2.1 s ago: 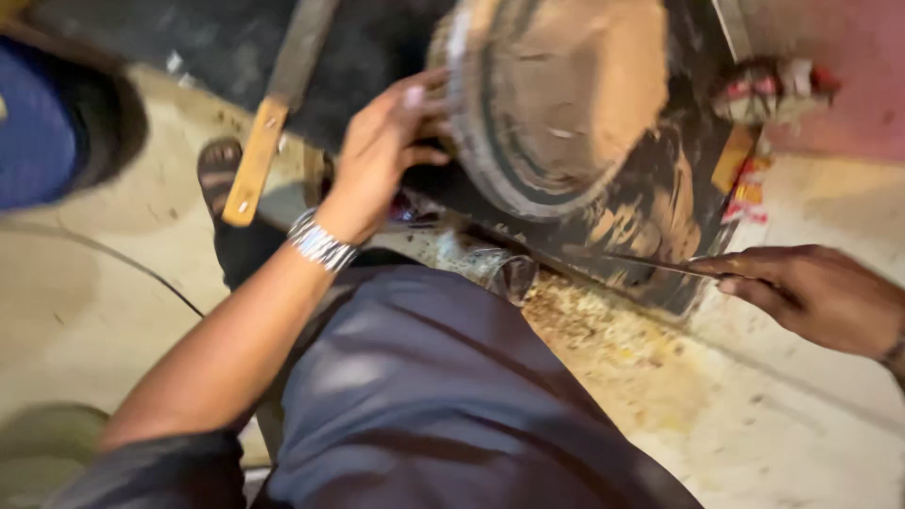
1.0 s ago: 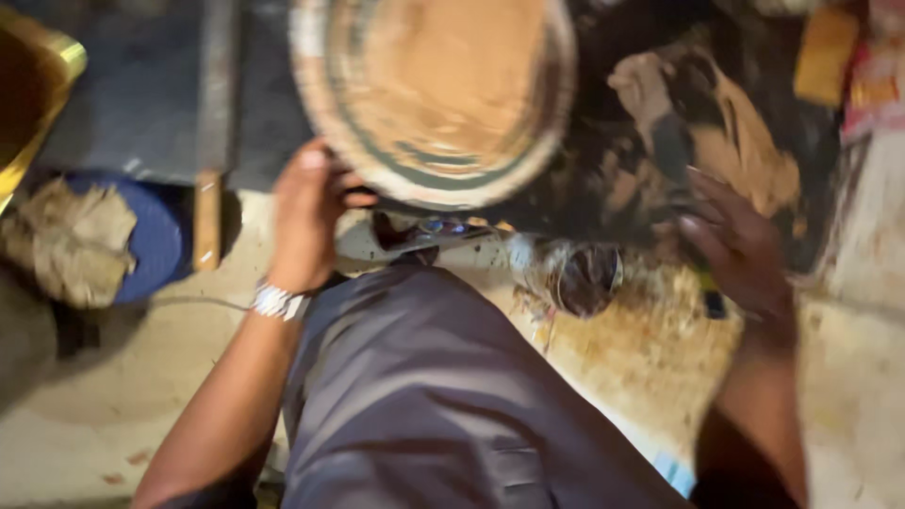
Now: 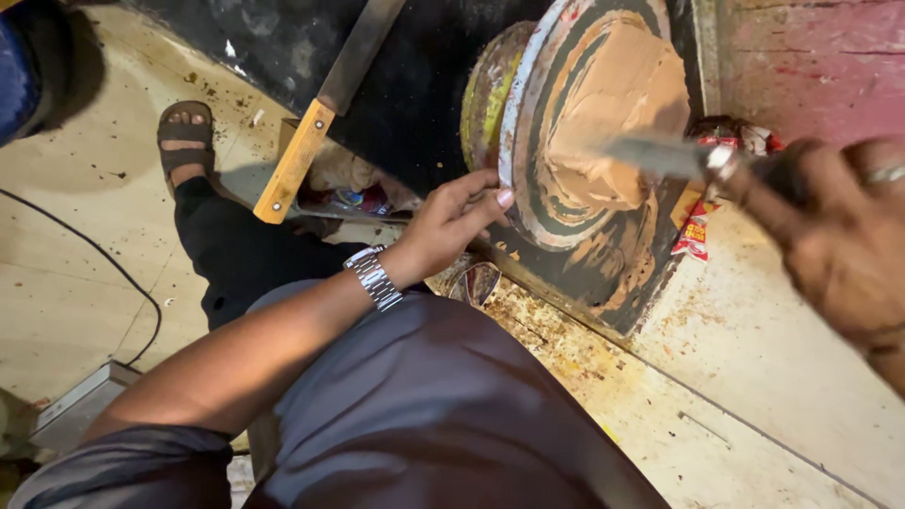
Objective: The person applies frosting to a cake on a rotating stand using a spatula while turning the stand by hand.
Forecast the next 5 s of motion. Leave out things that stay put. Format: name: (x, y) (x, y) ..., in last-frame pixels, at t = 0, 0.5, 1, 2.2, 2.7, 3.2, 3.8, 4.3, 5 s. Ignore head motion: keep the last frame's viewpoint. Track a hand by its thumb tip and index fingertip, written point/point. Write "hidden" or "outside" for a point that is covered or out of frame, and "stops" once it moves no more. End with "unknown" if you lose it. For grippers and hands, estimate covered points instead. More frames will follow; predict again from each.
metal icing spatula with dark handle: (700, 161) (692, 181) (699, 149) (552, 304) (552, 313) (570, 293) (709, 117) (699, 145) (654, 244)
round rotating cake stand: (583, 116) (586, 126) (577, 118) (585, 97) (558, 78) (558, 78) (581, 96) (588, 107) (576, 113)
square chocolate-frosted cake: (622, 113) (621, 125) (615, 122) (602, 102) (568, 74) (568, 74) (617, 91) (627, 110) (615, 118)
left hand: (506, 200)/(513, 188) (501, 183)/(508, 163) (497, 191)/(505, 177) (493, 191)/(490, 186) (516, 300)/(518, 278) (460, 134)/(446, 147) (484, 161)/(501, 157) (502, 181)/(516, 172) (480, 145)/(494, 140)
right hand: (769, 212)/(722, 171) (779, 231)/(728, 182) (800, 194)/(732, 139) (524, 332)/(549, 321) (537, 343)/(556, 314) (586, 329)/(586, 295) (770, 171)/(735, 106) (774, 183)/(723, 134) (718, 280)/(675, 241)

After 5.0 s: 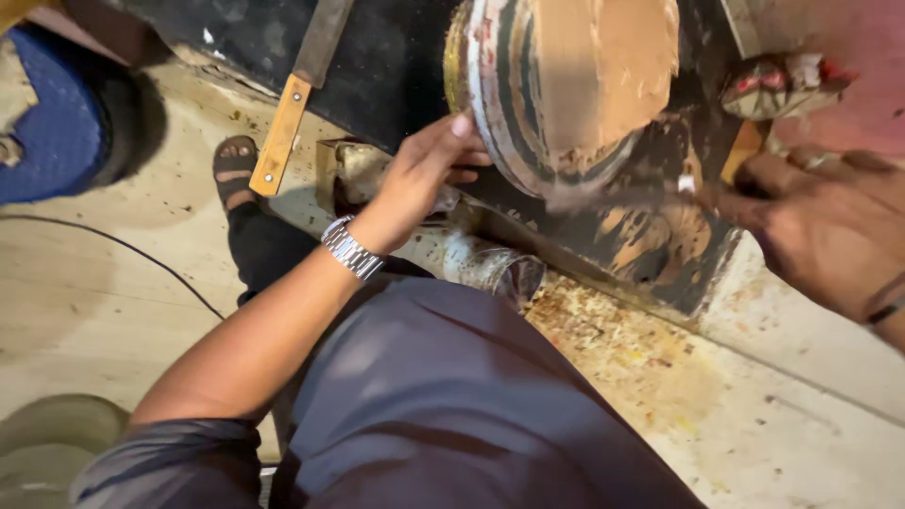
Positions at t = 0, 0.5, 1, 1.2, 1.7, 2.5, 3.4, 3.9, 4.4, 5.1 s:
metal icing spatula with dark handle: (676, 192) (601, 266) (598, 302) (777, 183) outside (686, 136) (585, 253) (830, 84) outside (678, 103)
round rotating cake stand: (563, 73) (534, 59) (532, 34) (556, 53) (566, 46) (568, 70) (517, 95) (549, 58) (560, 48) (562, 58)
square chocolate-frosted cake: (605, 68) (555, 72) (562, 40) (582, 50) (607, 50) (607, 54) (541, 97) (593, 48) (600, 59) (602, 57)
left hand: (460, 127)/(483, 120) (437, 95)/(463, 116) (395, 59)/(427, 63) (443, 109)/(467, 97) (468, 139)/(485, 115) (459, 117)/(480, 97) (382, 79)/(430, 75) (450, 135)/(470, 115) (468, 148)/(486, 123) (453, 127)/(476, 109)
right hand: (756, 217)/(700, 185) (586, 283)/(609, 257) (589, 294)/(595, 270) (784, 236)/(784, 196) (776, 7)/outside (778, 166)/(712, 123) (568, 273)/(596, 246) (868, 176)/(855, 111) (784, 6)/outside (762, 131)/(706, 83)

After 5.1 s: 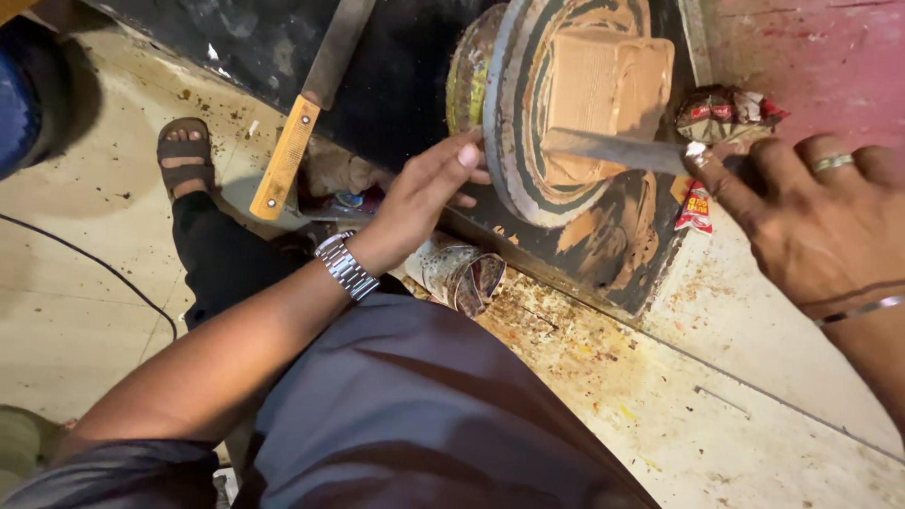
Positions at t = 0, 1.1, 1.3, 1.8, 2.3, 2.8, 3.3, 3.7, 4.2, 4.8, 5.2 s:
metal icing spatula with dark handle: (679, 160) (490, 258) (582, 303) (670, 106) (672, 123) (659, 131) (656, 203) (680, 107) (691, 92) (660, 171) (622, 297)
round rotating cake stand: (570, 96) (513, 135) (513, 116) (560, 105) (562, 107) (553, 111) (561, 110) (561, 104) (560, 101) (552, 106) (551, 114)
square chocolate-frosted cake: (608, 102) (533, 142) (536, 124) (593, 110) (593, 112) (583, 112) (592, 116) (593, 113) (592, 113) (586, 115) (586, 118)
left hand: (467, 154)/(481, 133) (412, 135)/(435, 137) (406, 149)/(432, 143) (462, 190)/(473, 155) (470, 181)/(480, 153) (452, 159)/(470, 131) (449, 137)/(472, 112) (461, 162)/(482, 138) (463, 168)/(483, 147) (450, 153)/(477, 131) (451, 160)/(471, 155)
right hand: (750, 198)/(705, 146) (485, 295)/(498, 274) (585, 292)/(586, 274) (736, 145)/(698, 95) (747, 154)/(693, 114) (727, 162)/(673, 122) (743, 207)/(680, 180) (752, 139)/(701, 104) (766, 107)/(712, 88) (734, 200)/(680, 173) (640, 322)/(622, 289)

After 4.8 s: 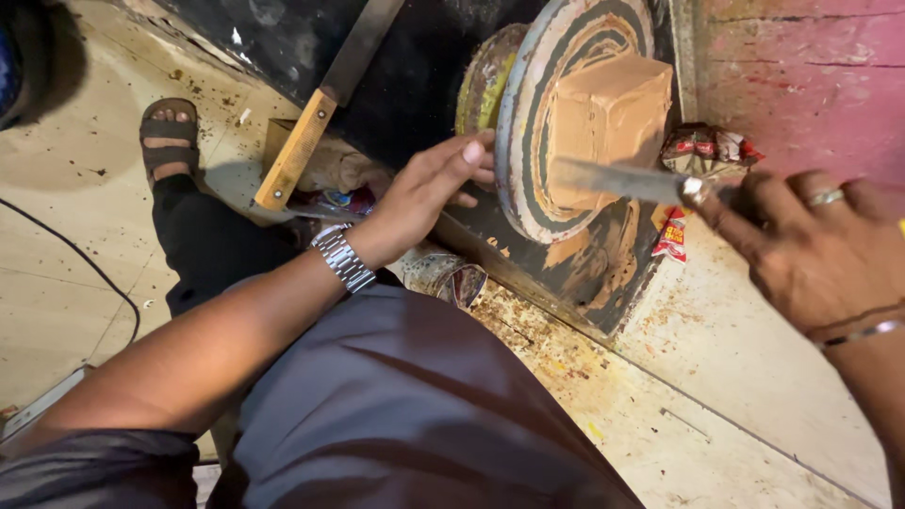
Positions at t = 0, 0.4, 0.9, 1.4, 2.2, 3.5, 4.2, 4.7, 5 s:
metal icing spatula with dark handle: (679, 188) (623, 316) (513, 324) (501, 278) (674, 179) (667, 302) (494, 284) (484, 332) (509, 328)
round rotating cake stand: (577, 113) (574, 122) (554, 95) (553, 62) (571, 111) (570, 135) (530, 114) (516, 90) (532, 101)
square chocolate-frosted cake: (611, 124) (608, 129) (562, 101) (556, 70) (608, 110) (599, 148) (534, 126) (518, 81) (538, 91)
left hand: (472, 151)/(497, 134) (470, 159)/(488, 158) (451, 135)/(435, 157) (432, 109)/(432, 126) (492, 191)/(501, 193) (469, 151)/(493, 135) (433, 120)/(431, 135) (418, 113)/(411, 127) (441, 122)/(434, 146)
right hand: (753, 222)/(698, 191) (640, 343)/(623, 309) (502, 327)/(526, 305) (506, 293)/(512, 268) (744, 213)/(688, 174) (697, 326)/(664, 293) (493, 311)/(509, 291) (470, 346)/(497, 333) (500, 351)/(525, 332)

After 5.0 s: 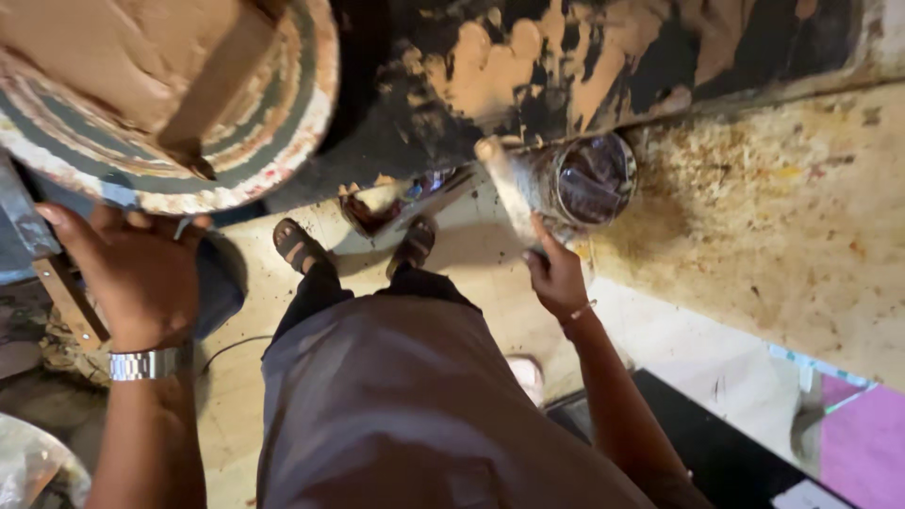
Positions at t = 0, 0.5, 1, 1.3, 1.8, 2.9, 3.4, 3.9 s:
metal icing spatula with dark handle: (523, 219) (476, 203) (148, 71) outside outside outside (56, 30) (110, 24)
round rotating cake stand: (156, 71) (143, 66) (96, 72) (121, 53) (117, 57) (114, 71) (88, 74) (28, 95)
square chocolate-frosted cake: (141, 59) (156, 49) (92, 34) (120, 21) (126, 35) (111, 47) (82, 51) (4, 62)
left hand: (43, 223)/(135, 212) (131, 209)/(171, 189) (160, 207)/(180, 178) (199, 197)/(226, 174) (202, 202)/(235, 186) (162, 193)/(196, 155) (146, 210)/(187, 159) outside/(50, 108)
right hand: (535, 250)/(546, 209) (491, 227)/(494, 180) (222, 71)/(144, 65) outside outside outside outside/(33, 1) outside

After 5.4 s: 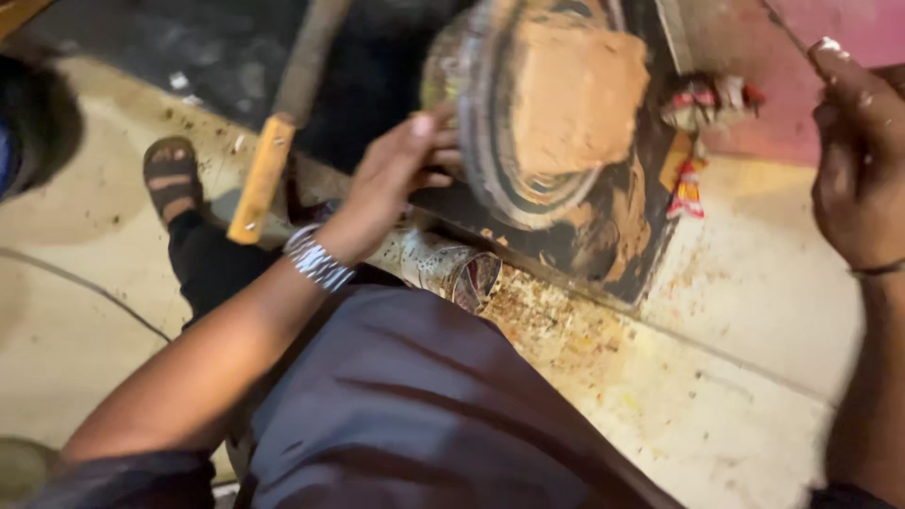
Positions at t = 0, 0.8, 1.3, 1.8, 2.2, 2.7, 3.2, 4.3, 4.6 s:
metal icing spatula with dark handle: (806, 49) (529, 244) (694, 186) (665, 166) (679, 73) (670, 89) (651, 117) (646, 138) (659, 183)
round rotating cake stand: (544, 102) (518, 64) (542, 80) (539, 84) (535, 86) (521, 92) (529, 94) (534, 90) (549, 86)
square chocolate-frosted cake: (577, 96) (543, 74) (585, 76) (580, 88) (572, 98) (555, 95) (565, 98) (568, 89) (581, 86)
left hand: (421, 119)/(449, 103) (383, 62)/(407, 49) (426, 136)/(443, 114) (451, 160)/(462, 133) (454, 168)/(475, 147) (425, 124)/(455, 105) (444, 176)/(471, 166) (426, 140)/(454, 121) (396, 74)/(440, 58)
right hand: (807, 123)/(787, 97) (534, 262)/(544, 236) (760, 240)/(715, 199) (738, 177)/(684, 148) (766, 110)/(704, 73) (759, 128)/(703, 108) (733, 153)/(668, 116) (722, 177)/(669, 134) (727, 212)/(673, 180)

